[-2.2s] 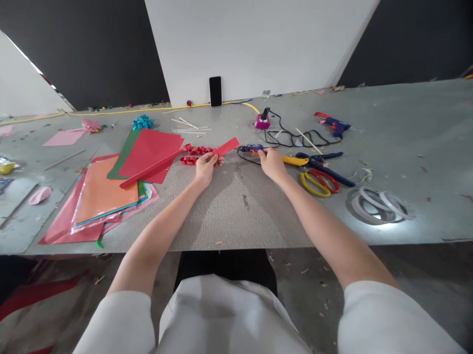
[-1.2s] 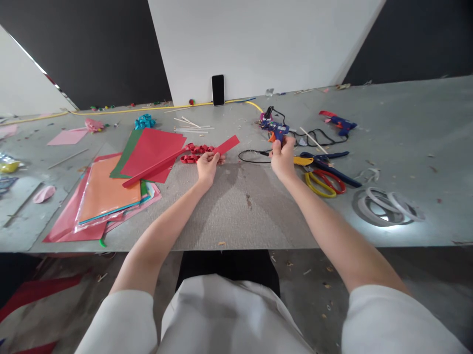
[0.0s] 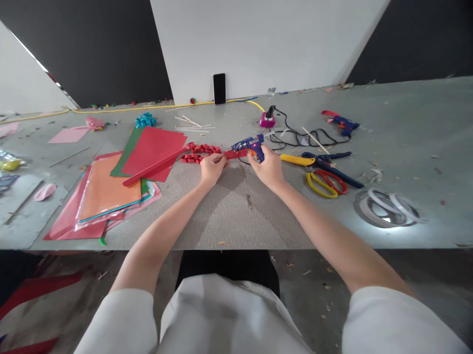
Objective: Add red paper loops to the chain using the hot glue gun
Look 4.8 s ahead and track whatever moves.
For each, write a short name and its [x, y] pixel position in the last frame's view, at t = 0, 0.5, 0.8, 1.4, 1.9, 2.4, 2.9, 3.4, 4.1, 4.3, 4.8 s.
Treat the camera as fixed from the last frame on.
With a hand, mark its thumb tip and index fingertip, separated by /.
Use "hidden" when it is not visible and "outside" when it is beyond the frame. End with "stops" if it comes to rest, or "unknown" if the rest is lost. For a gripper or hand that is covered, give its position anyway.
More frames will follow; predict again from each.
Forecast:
blue hot glue gun: [252, 145] [251, 145] [250, 145] [252, 144] [253, 143] [256, 142] [260, 140] [268, 139] [261, 150] [264, 147] [264, 147]
short red paper strip: [236, 153] [236, 154] [236, 154] [234, 154] [234, 153] [232, 152] [232, 151] [232, 151] [237, 145] [244, 149] [249, 154]
left hand: [225, 157]/[228, 159] [224, 158]/[228, 160] [225, 158]/[228, 160] [224, 157]/[227, 159] [224, 156]/[226, 159] [224, 155]/[226, 157] [223, 155]/[225, 157] [224, 153]/[225, 155] [225, 151]/[225, 155] [230, 153]/[229, 158] [235, 156]/[233, 163]
right hand: [247, 153]/[253, 155] [248, 154]/[252, 154] [248, 154]/[251, 154] [250, 153]/[252, 155] [252, 153]/[254, 154] [257, 152]/[257, 151] [260, 151]/[260, 150] [268, 150]/[269, 151] [249, 156]/[263, 143] [241, 161]/[244, 151] [243, 161]/[244, 152]

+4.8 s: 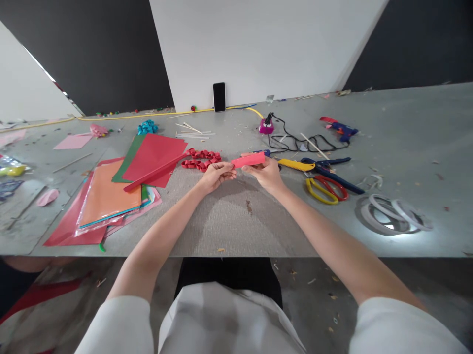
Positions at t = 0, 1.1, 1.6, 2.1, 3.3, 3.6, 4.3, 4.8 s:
short red paper strip: [248, 160] [247, 160] [247, 162] [245, 163] stops
left hand: [235, 162]/[233, 169] [240, 169]/[237, 166] [240, 170]/[237, 167] [239, 169]/[236, 167] [240, 170]/[236, 169] [243, 174]/[239, 171] [243, 172]/[239, 173] [241, 171]/[238, 172]
right hand: [242, 167]/[243, 158] [245, 162]/[243, 161] [246, 162]/[244, 161] [248, 159]/[245, 161] [249, 158]/[247, 164] [246, 160]/[245, 168] [242, 164]/[241, 170] [245, 161]/[245, 169]

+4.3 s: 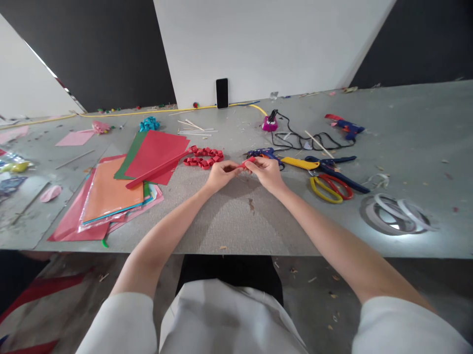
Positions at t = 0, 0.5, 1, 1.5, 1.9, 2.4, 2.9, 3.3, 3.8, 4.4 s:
right hand: [245, 162]/[244, 168] [248, 159]/[248, 167] [253, 154]/[252, 162] [248, 158]/[248, 166] [250, 157]/[248, 165] [252, 155]/[250, 162] [250, 157]/[248, 164] [244, 162]/[246, 168] [243, 163]/[249, 171] [247, 159]/[249, 167]

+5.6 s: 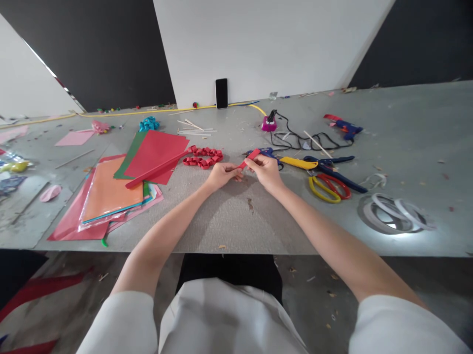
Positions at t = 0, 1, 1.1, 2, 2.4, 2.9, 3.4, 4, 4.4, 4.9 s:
right hand: [244, 160]/[247, 167] [253, 153]/[253, 161] [254, 151]/[255, 160] [255, 153]/[255, 161] [249, 157]/[244, 166] [258, 151]/[253, 157] [247, 158]/[242, 164] [251, 155]/[246, 161] [261, 148]/[255, 156] [254, 152]/[253, 163]

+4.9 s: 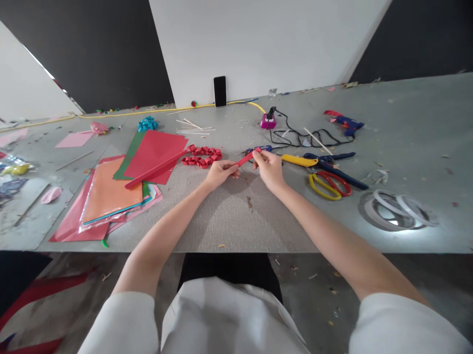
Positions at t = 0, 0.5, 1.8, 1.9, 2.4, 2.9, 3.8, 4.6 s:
red paper chain: [202, 155] [202, 155] [202, 155] [202, 155] [208, 153] [214, 152] [219, 151] [220, 151]
left hand: [241, 166]/[240, 170] [242, 167]/[239, 173] [234, 160]/[235, 160] [222, 159]/[225, 155] [199, 162]/[197, 155] [216, 160]/[219, 152] [240, 174]/[238, 162] [235, 173]/[239, 167]
right hand: [253, 150]/[252, 162] [244, 156]/[243, 165] [243, 157]/[246, 169] [246, 156]/[247, 167] [246, 155]/[245, 164] [251, 153]/[249, 162] [243, 158]/[244, 167] [245, 157]/[249, 170]

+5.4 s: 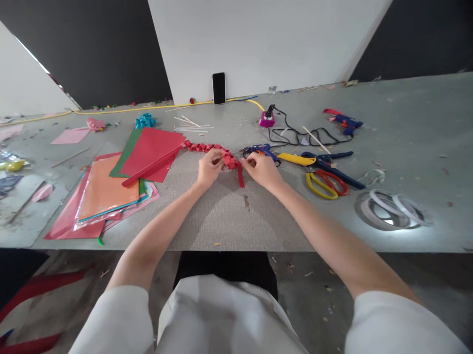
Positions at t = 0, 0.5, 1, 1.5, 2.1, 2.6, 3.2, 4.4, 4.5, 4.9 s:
blue hot glue gun: [262, 149] [262, 150] [274, 136] [277, 134] [258, 143] [254, 143] stops
left hand: [225, 158]/[225, 155] [223, 157]/[223, 153] [219, 154]/[219, 152] [216, 150]/[216, 149] [218, 153]/[219, 152] [220, 151]/[220, 150] [219, 151]/[220, 150] [217, 155]/[220, 152] stops
right hand: [242, 160]/[248, 166] [257, 155]/[268, 149] [264, 144]/[276, 139] [262, 144]/[271, 142] [248, 154]/[259, 146] [247, 155]/[256, 150] [247, 156]/[256, 151] [248, 156]/[253, 154] stops

